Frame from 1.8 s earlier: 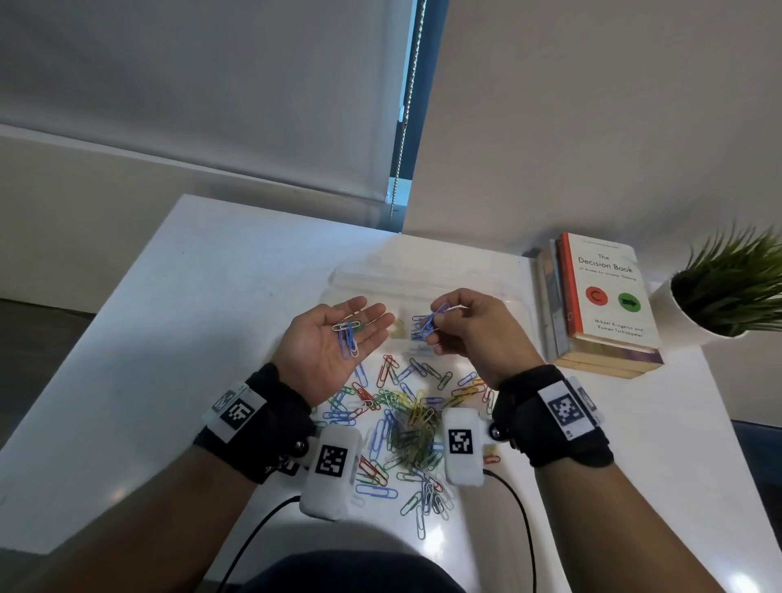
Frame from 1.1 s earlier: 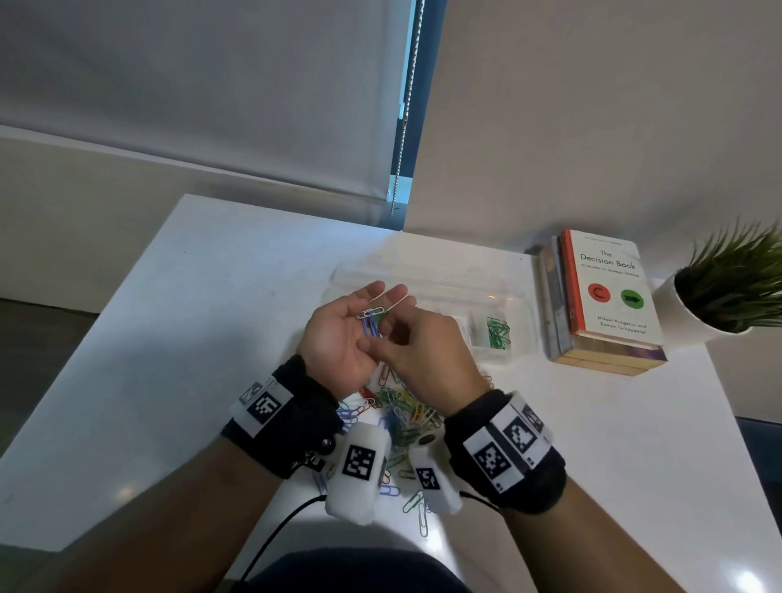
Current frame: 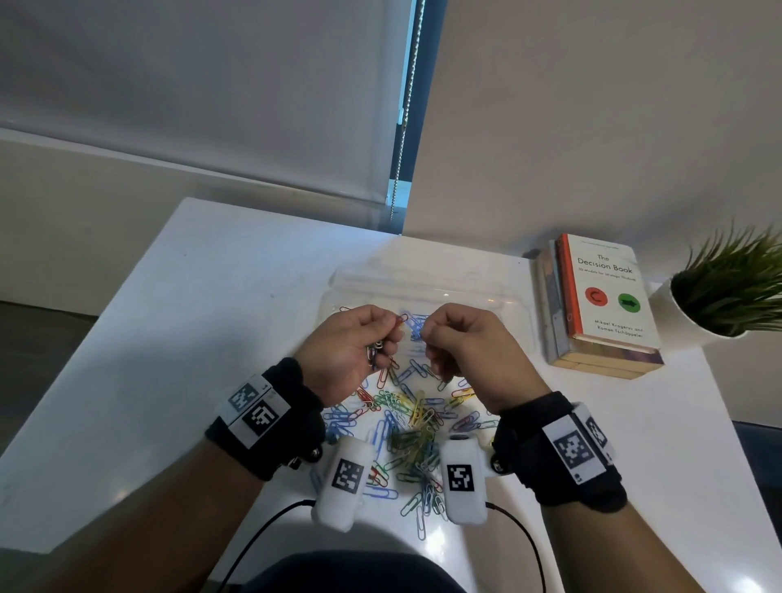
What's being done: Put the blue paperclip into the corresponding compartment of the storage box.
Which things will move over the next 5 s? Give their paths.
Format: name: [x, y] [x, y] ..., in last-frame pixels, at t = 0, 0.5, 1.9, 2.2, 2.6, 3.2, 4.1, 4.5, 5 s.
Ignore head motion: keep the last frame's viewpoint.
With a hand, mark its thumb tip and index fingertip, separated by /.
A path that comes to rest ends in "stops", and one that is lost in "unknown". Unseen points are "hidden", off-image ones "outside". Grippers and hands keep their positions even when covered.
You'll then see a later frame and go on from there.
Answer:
blue paperclip: [419, 328] [436, 325] hidden hidden hidden hidden hidden hidden hidden
blue paperclip: hidden hidden hidden hidden hidden [382, 368] [393, 339] [395, 343] [415, 328]
white paperclip: [371, 355] hidden hidden hidden [372, 348] [376, 369] [379, 344] [379, 352] [353, 347]
left hand: [392, 320]/[397, 328] [385, 316]/[392, 321] [348, 290]/[371, 311] [372, 284]/[399, 301] [384, 320]/[408, 305] [387, 361]/[417, 324] [389, 329]/[412, 304] [384, 349]/[410, 307] [362, 337]/[379, 301]
right hand: [425, 331]/[427, 341] [442, 315]/[436, 328] [354, 330]/[342, 315] [373, 332]/[372, 330] [420, 302]/[421, 308] [396, 348]/[387, 345] [504, 321]/[504, 328] [407, 341]/[407, 329] [420, 317]/[412, 316]

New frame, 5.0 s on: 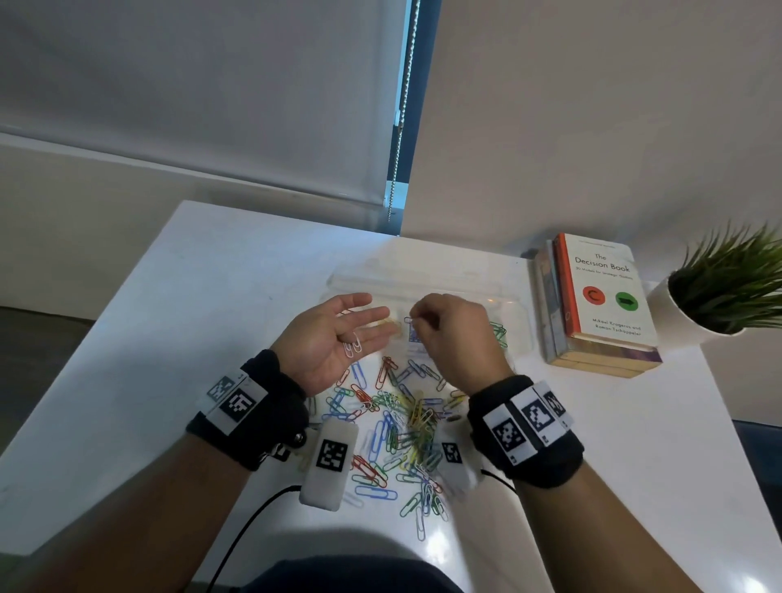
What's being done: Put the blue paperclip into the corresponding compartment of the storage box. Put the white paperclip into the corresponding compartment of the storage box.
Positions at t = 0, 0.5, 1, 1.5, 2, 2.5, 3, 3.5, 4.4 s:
white paperclip: [351, 347] [376, 341] [402, 335] hidden hidden hidden hidden hidden hidden
bunch of mixed-color paperclips: [417, 429] [417, 429] [417, 429] [417, 429] [387, 404] [383, 415] [392, 366] [375, 365] [387, 375]
left hand: [360, 338]/[376, 301] [361, 289]/[389, 303] [399, 274]/[431, 289] [401, 312]/[410, 307] [342, 343]/[349, 339] [354, 359]/[361, 354] [369, 319]/[390, 340] [387, 329]/[410, 341] [394, 302]/[416, 385]
right hand: [418, 317]/[409, 316] [358, 353]/[362, 341] [406, 341]/[400, 340] [472, 321]/[463, 318] [383, 423]/[369, 377] [381, 418]/[370, 403] [395, 371]/[398, 365] [382, 350]/[374, 341] [390, 338]/[385, 345]

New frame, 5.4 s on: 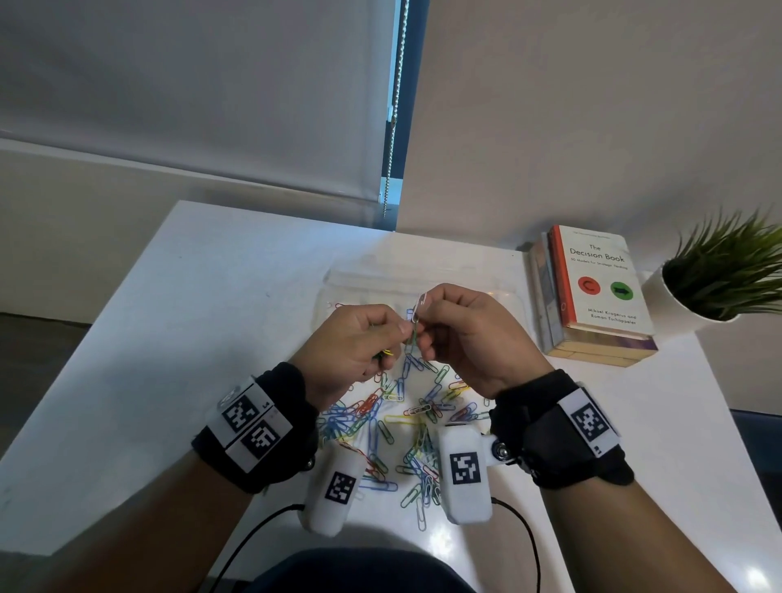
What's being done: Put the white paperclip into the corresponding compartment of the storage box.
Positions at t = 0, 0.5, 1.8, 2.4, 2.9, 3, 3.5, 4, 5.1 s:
bunch of mixed-color paperclips: [385, 355] [387, 344] [383, 346] [376, 347] [378, 334] [378, 336] [374, 336] [370, 324] [367, 309]
white paperclip: [417, 311] [423, 322] [419, 336] [437, 313] [420, 313] [420, 315] [426, 316] [433, 309] [425, 305]
left hand: [406, 326]/[406, 343] [399, 317]/[400, 332] [400, 322]/[414, 293] [398, 332]/[396, 347] [398, 310]/[395, 329] [398, 309]/[393, 329] [401, 312]/[404, 327] [408, 327]/[409, 326] [396, 305]/[396, 323]
right hand: [417, 314]/[422, 314] [424, 333]/[430, 325] [425, 340]/[439, 336] [439, 319]/[451, 313] [423, 322]/[432, 324] [420, 325]/[428, 325] [428, 320]/[426, 325] [433, 314]/[437, 315] [433, 309]/[426, 303]

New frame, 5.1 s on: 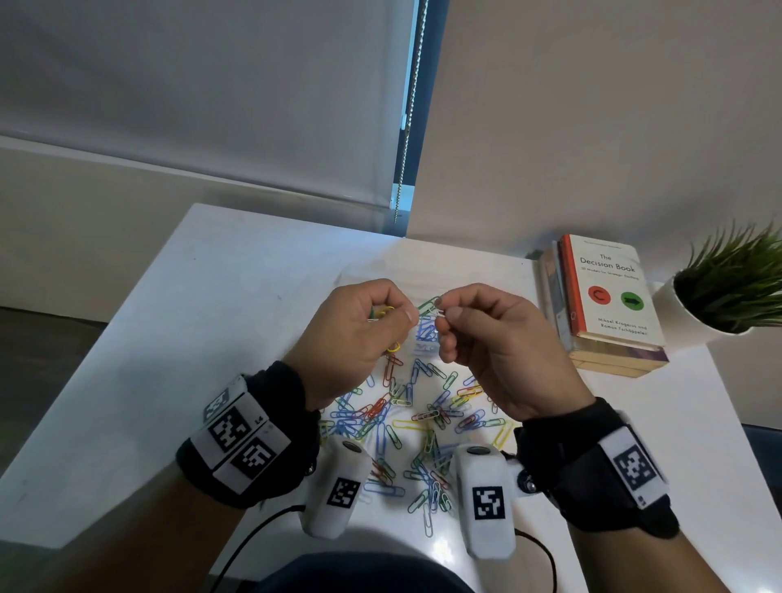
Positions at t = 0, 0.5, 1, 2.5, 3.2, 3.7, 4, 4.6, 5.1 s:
bunch of mixed-color paperclips: [382, 314] [386, 314] [394, 318] [396, 306] [401, 302] [392, 305] [384, 302] [381, 296] [389, 311]
white paperclip: [437, 312] [430, 335] [442, 320] [446, 310] [449, 304] [442, 303] [435, 298] [427, 286] [437, 304]
green paperclip: [428, 306] [437, 305] [447, 298] [439, 321] [444, 314] [454, 298] [449, 300] [438, 281] [439, 285]
left hand: [409, 310]/[409, 329] [423, 307]/[418, 324] [425, 311]/[432, 325] [435, 307]/[436, 321] [441, 298]/[435, 312] [435, 300]/[428, 314] [429, 295]/[424, 310] [423, 285]/[420, 298] [427, 304]/[429, 314]
right hand: [446, 315]/[439, 309] [436, 321]/[431, 325] [446, 306]/[436, 309] [450, 309]/[445, 317] [451, 311]/[459, 313] [460, 296]/[465, 296] [456, 309]/[472, 304] [441, 302]/[439, 313] [447, 302]/[438, 319]

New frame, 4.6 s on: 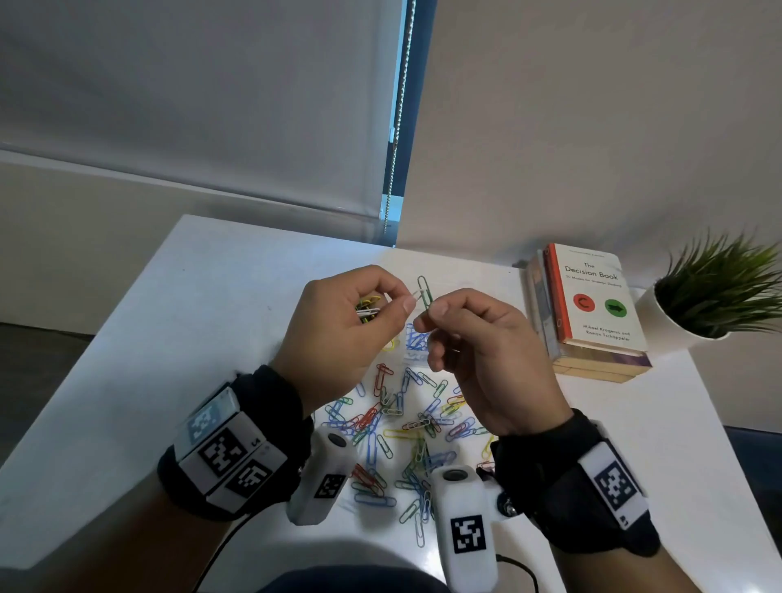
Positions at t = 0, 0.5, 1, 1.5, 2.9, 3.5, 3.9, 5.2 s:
bunch of mixed-color paperclips: [369, 307] [378, 321] [380, 308] [374, 300] [387, 315] [374, 307] [373, 311] [379, 289]
white paperclip: [414, 296] [424, 314] [427, 309] [425, 305] [435, 316] [418, 310] [428, 301] [435, 296]
green paperclip: [425, 291] [426, 295] [427, 307] [426, 300] [438, 311] [433, 311] [434, 303] [434, 283]
left hand: [410, 295]/[407, 308] [414, 314]/[417, 324] [418, 308]/[416, 321] [410, 296]/[413, 310] [422, 316]/[422, 333] [409, 306]/[409, 321] [413, 305]/[416, 318] [413, 279]/[412, 303]
right hand: [429, 311]/[426, 322] [434, 312]/[425, 329] [428, 323]/[428, 317] [435, 317]/[446, 301] [442, 299]/[446, 300] [444, 317]/[457, 304] [449, 310]/[450, 304] [436, 301]/[432, 304]

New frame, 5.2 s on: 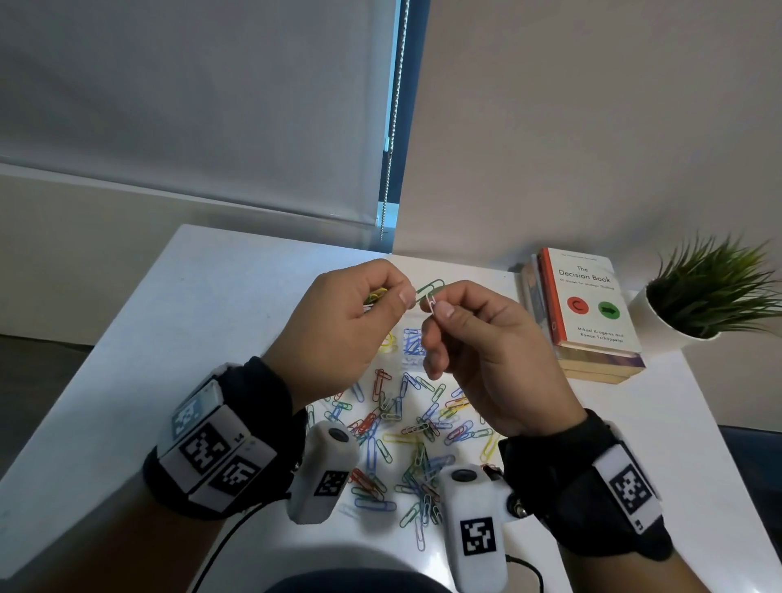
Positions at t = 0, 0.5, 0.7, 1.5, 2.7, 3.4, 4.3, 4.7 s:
bunch of mixed-color paperclips: [375, 296] [378, 295] [380, 297] [365, 300] [376, 305] [384, 323] hidden hidden
white paperclip: [430, 302] [437, 297] [440, 304] [440, 304] [428, 320] [426, 322] [464, 336] hidden
green paperclip: [429, 290] [430, 287] [431, 298] [421, 294] [434, 328] hidden [376, 344] [395, 329]
left hand: [408, 286]/[408, 309] [412, 287]/[410, 313] [414, 290]/[407, 314] [400, 292]/[399, 304] [424, 300]/[418, 315] [420, 318]/[421, 334] [377, 326]/[384, 339] [387, 320]/[400, 324]
right hand: [431, 307]/[427, 310] [438, 299]/[440, 305] [441, 306]/[443, 311] [447, 315]/[448, 303] [432, 308]/[446, 302] [437, 313]/[440, 312] [464, 318]/[460, 321] [394, 340]/[404, 334]

